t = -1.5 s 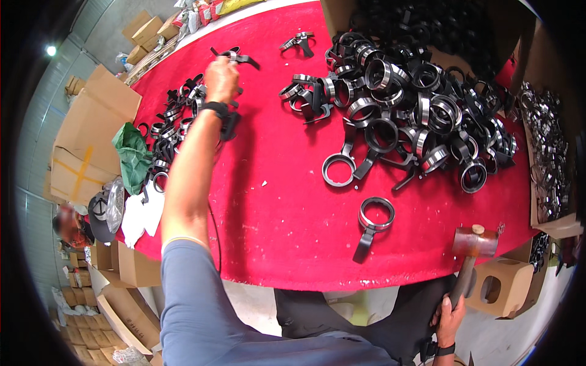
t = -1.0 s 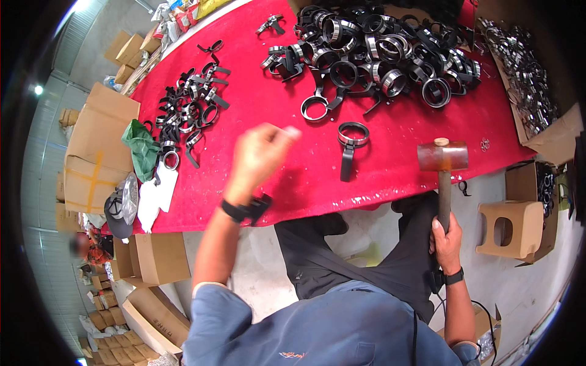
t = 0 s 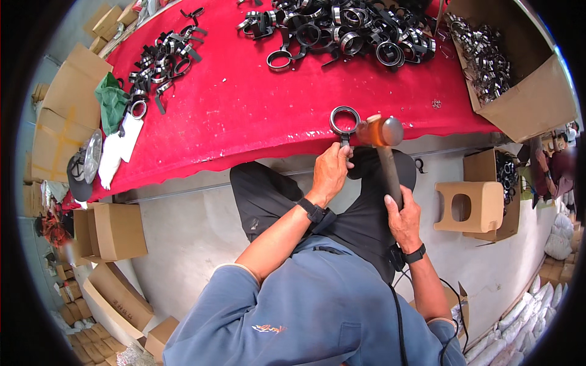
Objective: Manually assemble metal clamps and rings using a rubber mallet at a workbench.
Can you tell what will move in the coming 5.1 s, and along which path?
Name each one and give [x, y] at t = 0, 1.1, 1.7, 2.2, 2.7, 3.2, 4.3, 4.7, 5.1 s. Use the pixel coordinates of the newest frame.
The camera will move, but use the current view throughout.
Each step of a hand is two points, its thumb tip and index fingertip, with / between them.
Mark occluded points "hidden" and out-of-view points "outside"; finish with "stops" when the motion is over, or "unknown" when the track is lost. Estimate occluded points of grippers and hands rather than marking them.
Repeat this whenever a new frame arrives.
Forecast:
rubber mallet with amber head: [383, 146] [555, 93] [387, 32] [423, 45] [404, 76] [404, 87] [405, 113] [407, 124] [412, 127]
black clamp with metal ring: [344, 123] [347, 124] [347, 126] [345, 126] [369, 176] [360, 176] [221, 98] hidden hidden
left hand: [346, 145]/[348, 153] [351, 147]/[347, 158] [345, 150]/[344, 160] [341, 149]/[343, 156] [356, 181]/[361, 156] [369, 200]/[378, 183] [217, 122]/[211, 122] [220, 47]/[219, 43] [287, 27]/[275, 24]
right hand: [389, 195]/[398, 185] [519, 101]/[523, 81] [416, 101]/[426, 114] [427, 114]/[432, 128] [402, 171]/[389, 164] [385, 181]/[381, 177] [385, 168]/[387, 167] [385, 174]/[388, 175] [388, 175]/[390, 176]

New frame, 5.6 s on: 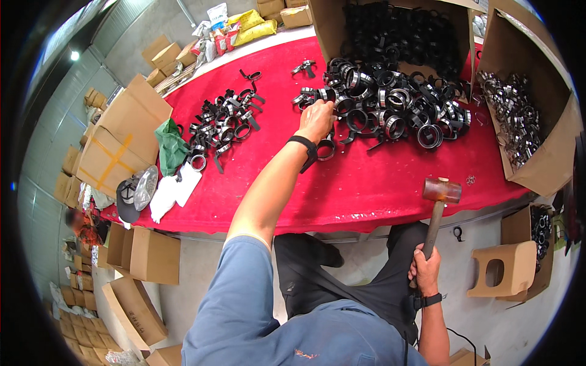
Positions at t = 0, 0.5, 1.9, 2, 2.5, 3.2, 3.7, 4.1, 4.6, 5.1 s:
rubber mallet with amber head: [440, 203] [438, 199] [429, 229] [425, 228] [443, 203] [417, 176] [434, 196] [428, 192] [428, 194] [434, 196]
black clamp with metal ring: [325, 148] [325, 148] [387, 209] [390, 207] [391, 207] [404, 207] [402, 233] [262, 152] hidden hidden
left hand: [333, 118]/[328, 113] [333, 121]/[323, 119] [387, 231]/[390, 237] [388, 229]/[390, 236] [387, 229]/[387, 237] [392, 232]/[388, 238] [383, 250]/[386, 235] [266, 180]/[263, 175] [310, 107]/[309, 97] [305, 105]/[309, 106]
right hand: [416, 250]/[418, 249] [415, 246]/[417, 246] [418, 274]/[424, 268] [421, 270]/[429, 263] [429, 258]/[443, 250] [435, 225]/[444, 229] [432, 241]/[430, 244] [429, 235]/[426, 242] [425, 235]/[423, 242] [431, 237]/[428, 245]

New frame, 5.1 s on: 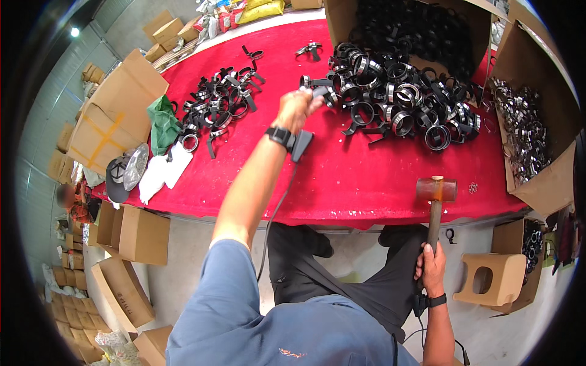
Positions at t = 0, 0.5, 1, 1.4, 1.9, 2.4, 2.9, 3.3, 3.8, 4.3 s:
rubber mallet with amber head: [436, 201] [437, 204] [435, 215] [450, 209] [486, 198] [443, 160] [467, 179] [430, 204] [437, 203] [436, 204]
black clamp with metal ring: [319, 90] [341, 167] [386, 202] [390, 204] [392, 204] [401, 208] [386, 208] hidden hidden hidden
black clamp with metal ring: hidden [305, 95] [305, 95] [305, 95] [305, 95] [305, 95] [305, 95] [305, 95] [303, 92] [305, 138]
left hand: [310, 90]/[314, 92] [327, 178]/[329, 186] [383, 225]/[387, 226] [386, 226]/[391, 230] [389, 228]/[391, 233] [393, 229]/[395, 233] [376, 234]/[379, 232] [232, 118]/[219, 109] [296, 97]/[296, 91] [288, 137]/[287, 132]
right hand: [428, 244]/[423, 250] [427, 247]/[424, 254] [423, 261]/[420, 261] [434, 262]/[439, 256] [445, 268]/[455, 256] [446, 234]/[457, 226] [456, 233]/[452, 241] [426, 246]/[424, 252] stops

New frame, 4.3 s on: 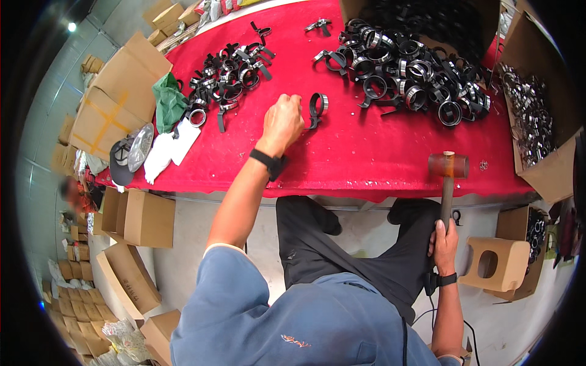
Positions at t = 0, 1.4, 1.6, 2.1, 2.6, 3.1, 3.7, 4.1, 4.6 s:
rubber mallet with amber head: [448, 178] [445, 189] [515, 189] [418, 180] [434, 139] [447, 181] [442, 177] [447, 179] [441, 178]
black clamp with metal ring: [318, 107] [401, 174] [401, 173] [411, 187] [404, 178] [330, 147] [268, 73] stops
black clamp with metal ring: [375, 88] [375, 88] [375, 88] [375, 88] [375, 88] [375, 88] [371, 87] [362, 92] [353, 92]
left hand: [299, 108]/[297, 102] [401, 200]/[398, 203] [402, 200]/[400, 204] [408, 203]/[401, 208] [396, 207]/[391, 209] [327, 180]/[332, 184] [368, 109]/[363, 109] [343, 102]/[341, 103] [332, 107]/[333, 104]
right hand: [440, 220]/[438, 229] [438, 243]/[444, 239] [463, 241]/[466, 232] [435, 233]/[448, 227] [455, 183]/[458, 199] [444, 226]/[441, 228] [439, 220]/[434, 227] [444, 220]/[437, 227] [436, 221]/[432, 227]

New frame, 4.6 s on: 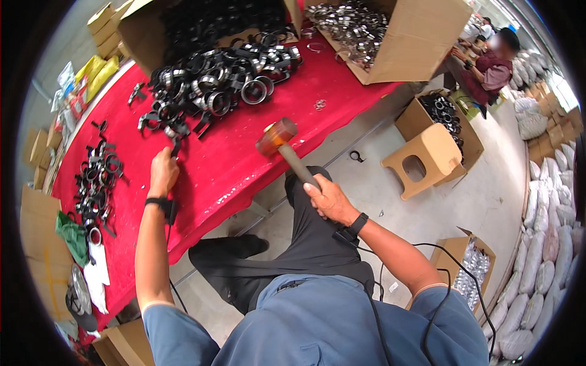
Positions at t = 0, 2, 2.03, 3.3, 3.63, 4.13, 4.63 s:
rubber mallet with amber head: [284, 147] [269, 146] [246, 177] [294, 144] [292, 145] [293, 146] [300, 142]
black clamp with metal ring: [176, 135] [249, 177] [254, 187] [250, 214] [218, 196] [104, 156] [110, 167]
left hand: [170, 159]/[170, 155] [263, 196]/[267, 203] [263, 196]/[266, 204] [254, 220]/[239, 206] [225, 221]/[217, 212] [112, 152]/[107, 153] [161, 112]/[156, 123]
right hand: [305, 185]/[312, 190] [301, 203]/[301, 184] [298, 201]/[298, 184] [315, 188]/[319, 188] [311, 188]/[318, 191] [310, 186]/[319, 192] [315, 184]/[321, 189]

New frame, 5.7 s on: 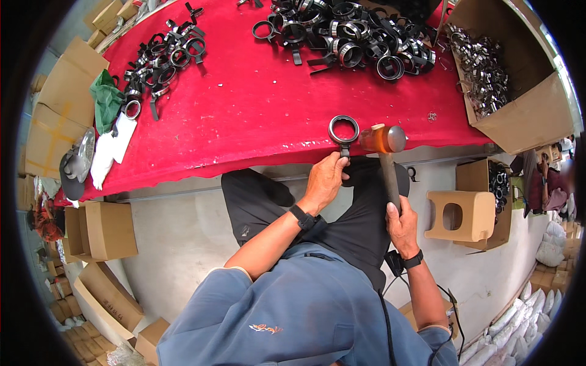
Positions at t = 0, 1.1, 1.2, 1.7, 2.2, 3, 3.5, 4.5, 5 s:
rubber mallet with amber head: [385, 152] [359, 109] [357, 88] [383, 76] [439, 118] [390, 127] [401, 133] [459, 133] [440, 129]
black clamp with metal ring: [343, 132] [347, 133] [341, 134] [344, 135] [327, 125] [175, 55] stops
black clamp with metal ring: [264, 30] [264, 30] [264, 30] [264, 30] [264, 30] [253, 30] [246, 53] [347, 130] [351, 131]
left hand: [344, 158]/[347, 162] [346, 161]/[341, 167] [342, 161]/[339, 168] [340, 160]/[339, 166] [324, 154]/[327, 161] [275, 36]/[275, 42] [255, 64]/[251, 70] [349, 154]/[347, 162] [353, 154]/[351, 162]
right hand: [390, 202]/[394, 197] [400, 149]/[411, 147] [396, 137]/[404, 151] [419, 153]/[431, 149] [423, 174]/[415, 181] [391, 173]/[391, 185] [397, 177]/[394, 186] [430, 195]/[425, 189] [410, 197]/[419, 188]

